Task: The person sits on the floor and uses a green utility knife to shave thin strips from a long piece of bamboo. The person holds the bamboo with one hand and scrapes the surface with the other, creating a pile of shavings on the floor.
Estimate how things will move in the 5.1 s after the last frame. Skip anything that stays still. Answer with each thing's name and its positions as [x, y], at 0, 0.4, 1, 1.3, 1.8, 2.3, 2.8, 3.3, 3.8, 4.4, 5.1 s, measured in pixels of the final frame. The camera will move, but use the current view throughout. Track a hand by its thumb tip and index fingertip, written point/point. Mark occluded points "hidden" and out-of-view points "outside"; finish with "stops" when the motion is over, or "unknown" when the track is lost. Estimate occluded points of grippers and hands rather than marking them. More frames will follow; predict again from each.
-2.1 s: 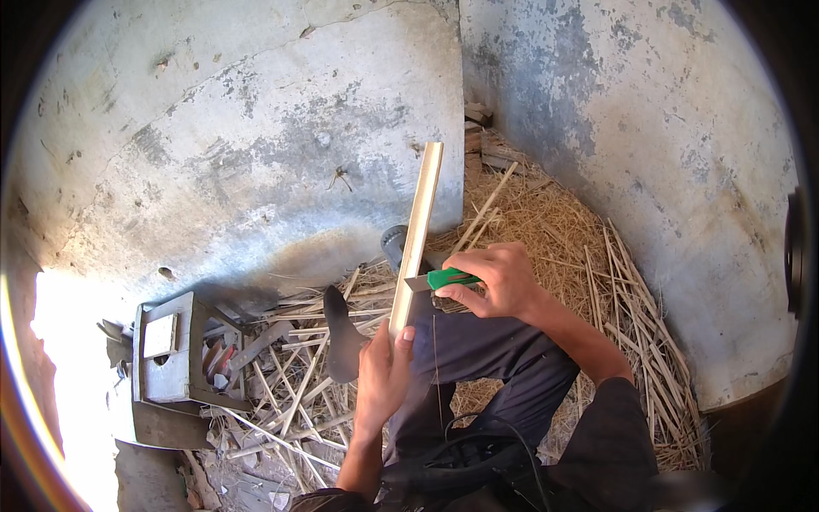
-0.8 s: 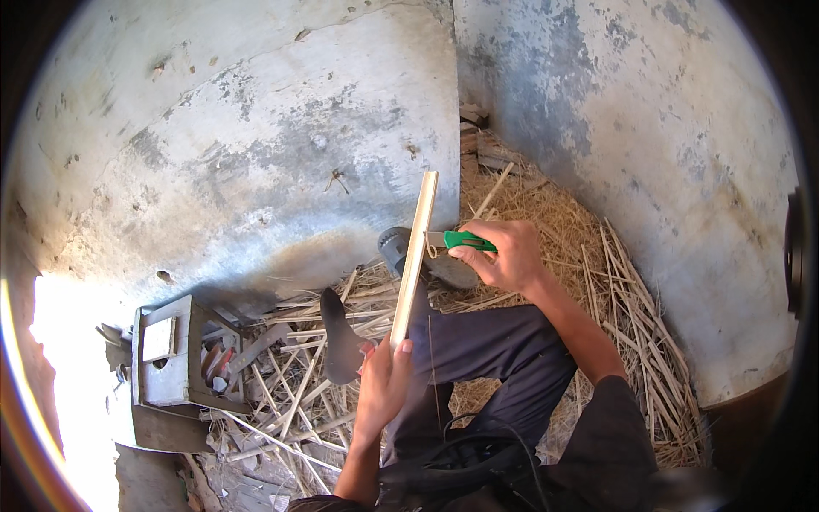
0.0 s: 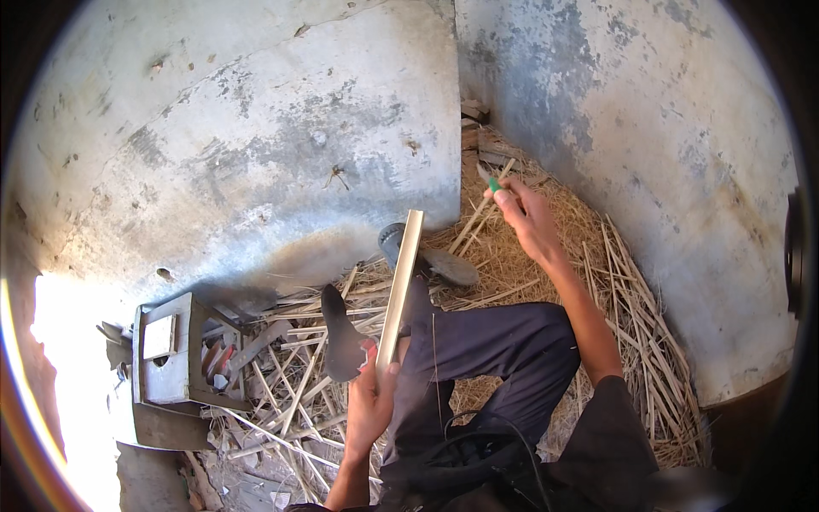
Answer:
long split bamboo strip: [399, 297] [416, 264] [415, 241] [415, 239] [414, 244] [449, 294] [416, 270] [423, 274] [423, 273] [413, 283] [412, 291]
green utility knife: [495, 187] [447, 274] [439, 292] [439, 290] [441, 285] [511, 189] [471, 254] [467, 252] [467, 246] [463, 247] [471, 223]
left hand: [392, 366]/[391, 375] [404, 345]/[399, 348] [413, 325]/[396, 335] [410, 323]/[397, 337] [407, 324]/[397, 338] [424, 366]/[413, 375] [404, 347]/[397, 361] [409, 355]/[398, 370] [408, 355]/[405, 346] [402, 360]/[395, 374] [399, 366]/[394, 374]
right hand: [496, 194]/[488, 199] [437, 289]/[441, 267] [428, 307]/[437, 282] [428, 304]/[439, 280] [431, 299]/[443, 277] [500, 192]/[502, 192] [459, 272]/[467, 249] [452, 267]/[464, 244] [455, 260]/[469, 242] [450, 260]/[465, 239] [458, 233]/[471, 222]

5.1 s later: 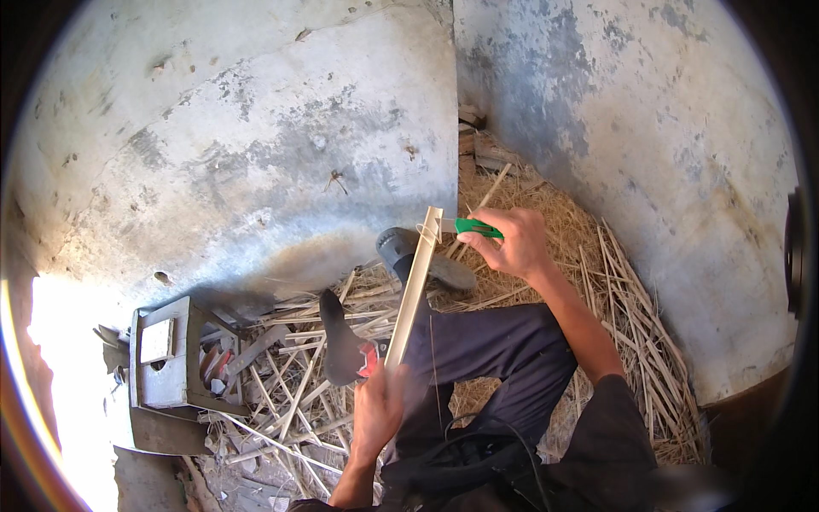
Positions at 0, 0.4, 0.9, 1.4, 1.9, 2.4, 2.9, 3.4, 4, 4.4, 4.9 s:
long split bamboo strip: [412, 294] [408, 321] [435, 288] [431, 311] [430, 319] [434, 315] [440, 311] [425, 294] [431, 288] [442, 246] [447, 245]
green utility knife: [471, 227] [505, 191] [479, 212] [484, 210] [484, 215] [490, 211] [501, 203] [520, 190] [485, 197] [531, 141] [538, 145]
left hand: [400, 368]/[395, 376] [395, 385]/[392, 386] [416, 353]/[403, 351] [303, 502]/[412, 419] outside [241, 488]/[322, 494] [440, 334]/[439, 335] [417, 325]/[416, 327] [424, 319]/[425, 304] [355, 347]/[349, 321] [372, 374]/[379, 354]
right hand: [458, 237]/[471, 225] [496, 196]/[497, 192] [457, 225]/[446, 234] [460, 224]/[453, 220] [462, 230]/[454, 227] [467, 224]/[460, 220] [477, 210]/[465, 208] [494, 194]/[486, 187] [466, 194]/[447, 212] [511, 133]/[495, 151] [526, 126]/[509, 138]

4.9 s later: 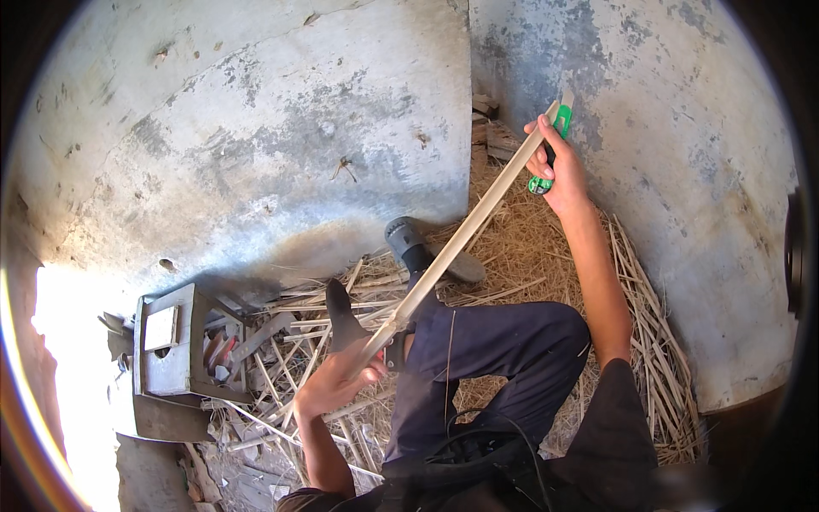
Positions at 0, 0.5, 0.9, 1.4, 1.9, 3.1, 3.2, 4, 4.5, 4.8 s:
long split bamboo strip: [458, 239] [426, 207] [436, 175] [445, 175] [443, 179] [439, 186] [438, 203] [434, 207] [452, 202] [449, 206]
green utility knife: [555, 138] [543, 161] [458, 260] [447, 277] [446, 274] [460, 240] [469, 227] [458, 245] stops
left hand: [376, 370]/[384, 349] [386, 322]/[402, 334] [397, 305]/[415, 330] [402, 310]/[415, 325] [409, 309]/[414, 323] [408, 317]/[415, 331] [407, 323]/[414, 336] [405, 309]/[420, 335] [416, 317]/[424, 344] [416, 321]/[426, 345]
right hand: [544, 118]/[526, 129] [555, 137]/[521, 142] [448, 275]/[451, 253] [437, 295]/[451, 268] [436, 294]/[460, 269] [446, 261]/[472, 248] [455, 242]/[479, 233] [450, 264]/[453, 256] [451, 260]/[463, 237] [453, 258]/[467, 237]

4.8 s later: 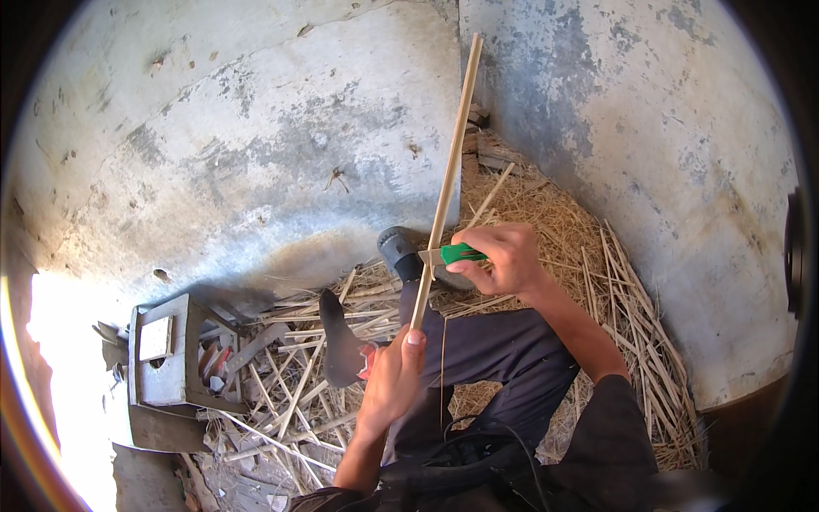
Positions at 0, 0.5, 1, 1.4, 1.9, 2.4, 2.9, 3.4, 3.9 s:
long split bamboo strip: [442, 215] [441, 229] [447, 239] [439, 253] [429, 268] [403, 278] [383, 280] [428, 275] [442, 259]
green utility knife: [456, 253] [470, 232] [485, 208] [482, 202] [483, 169] [445, 170] [529, 141] [481, 182] [501, 182]
left hand: [411, 328]/[421, 352] [409, 341]/[419, 365] [410, 358]/[417, 384] [405, 364]/[411, 390] [395, 377]/[402, 401] [384, 378]/[393, 399] [364, 377]/[380, 397] [393, 355]/[421, 382] [393, 359]/[419, 359]
right hand: [445, 267]/[459, 246] [458, 243]/[469, 227] [474, 214]/[484, 208] [471, 212]/[481, 204] [472, 175]/[481, 175] [439, 176]/[453, 174] [513, 148]/[527, 156] [454, 184]/[438, 191] [470, 188]/[455, 186]

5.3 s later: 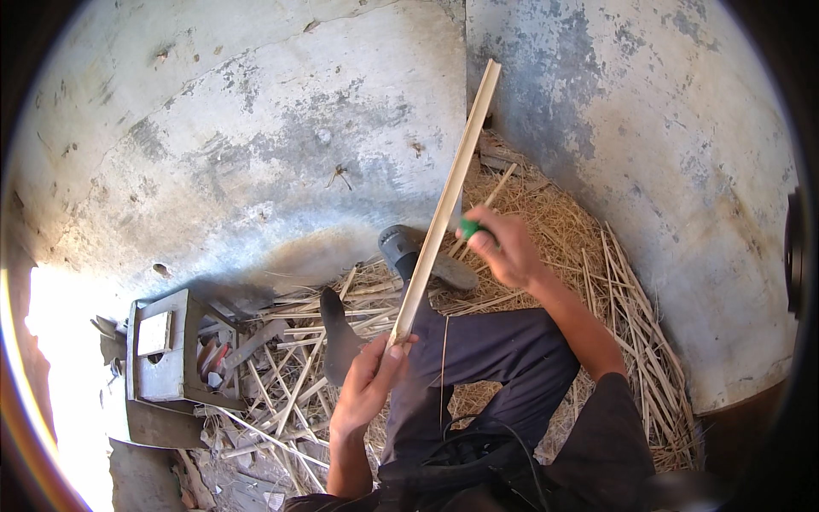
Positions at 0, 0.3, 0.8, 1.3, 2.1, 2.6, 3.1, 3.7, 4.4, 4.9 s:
long split bamboo strip: [440, 221] [433, 198] [430, 189] [425, 191] [435, 197] [433, 199] [456, 224] [438, 206] [437, 195] [438, 198]
green utility knife: [471, 229] [441, 286] [429, 298] [430, 294] [432, 289] [438, 277] [487, 209] [445, 271] [431, 298] [436, 292]
left hand: [396, 345]/[413, 340] [397, 335]/[409, 326] [397, 327]/[407, 328] [397, 323]/[402, 331] [400, 325]/[400, 331] [400, 330]/[398, 334] [407, 355]/[407, 356] [397, 333]/[405, 337] stops
right hand: [467, 240]/[461, 225] [434, 302]/[440, 277] [422, 315]/[434, 288] [422, 310]/[445, 285] [423, 307]/[447, 282] [426, 295]/[453, 275] [475, 217]/[488, 219] [438, 285]/[449, 267] [423, 315]/[435, 290] [427, 309]/[442, 284]

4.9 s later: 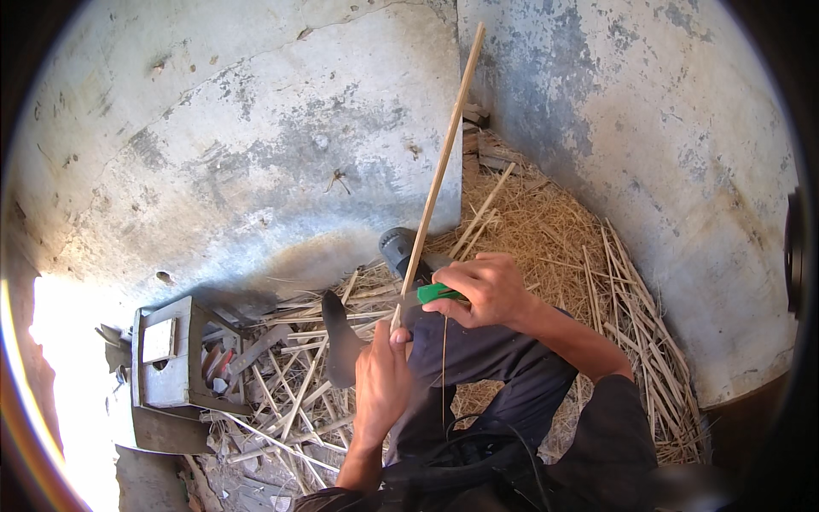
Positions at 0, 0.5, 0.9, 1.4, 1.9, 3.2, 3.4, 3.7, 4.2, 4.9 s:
long split bamboo strip: [433, 200] [436, 221] [431, 202] [435, 193] [449, 206] [441, 208] [437, 225] [438, 224] [435, 220] [435, 212]
green utility knife: [434, 293] [491, 202] [446, 276] [436, 297] [458, 266] [443, 285] [469, 238] [469, 239] [468, 249] [468, 256]
left hand: [397, 328]/[400, 337] [401, 351]/[407, 357] [399, 337]/[401, 345] [405, 338]/[402, 327] [402, 338]/[414, 352] [400, 336]/[414, 354] [396, 349]/[411, 366] [395, 353]/[414, 358] [412, 326]/[420, 347] [407, 323]/[410, 352]
right hand: [425, 310]/[439, 285] [488, 207]/[490, 192] [446, 287]/[445, 265] [435, 305]/[438, 283] [450, 278]/[454, 258] [445, 287]/[453, 267] [467, 242]/[474, 228] [465, 249]/[468, 234] [464, 260]/[464, 245] [460, 264]/[464, 249]

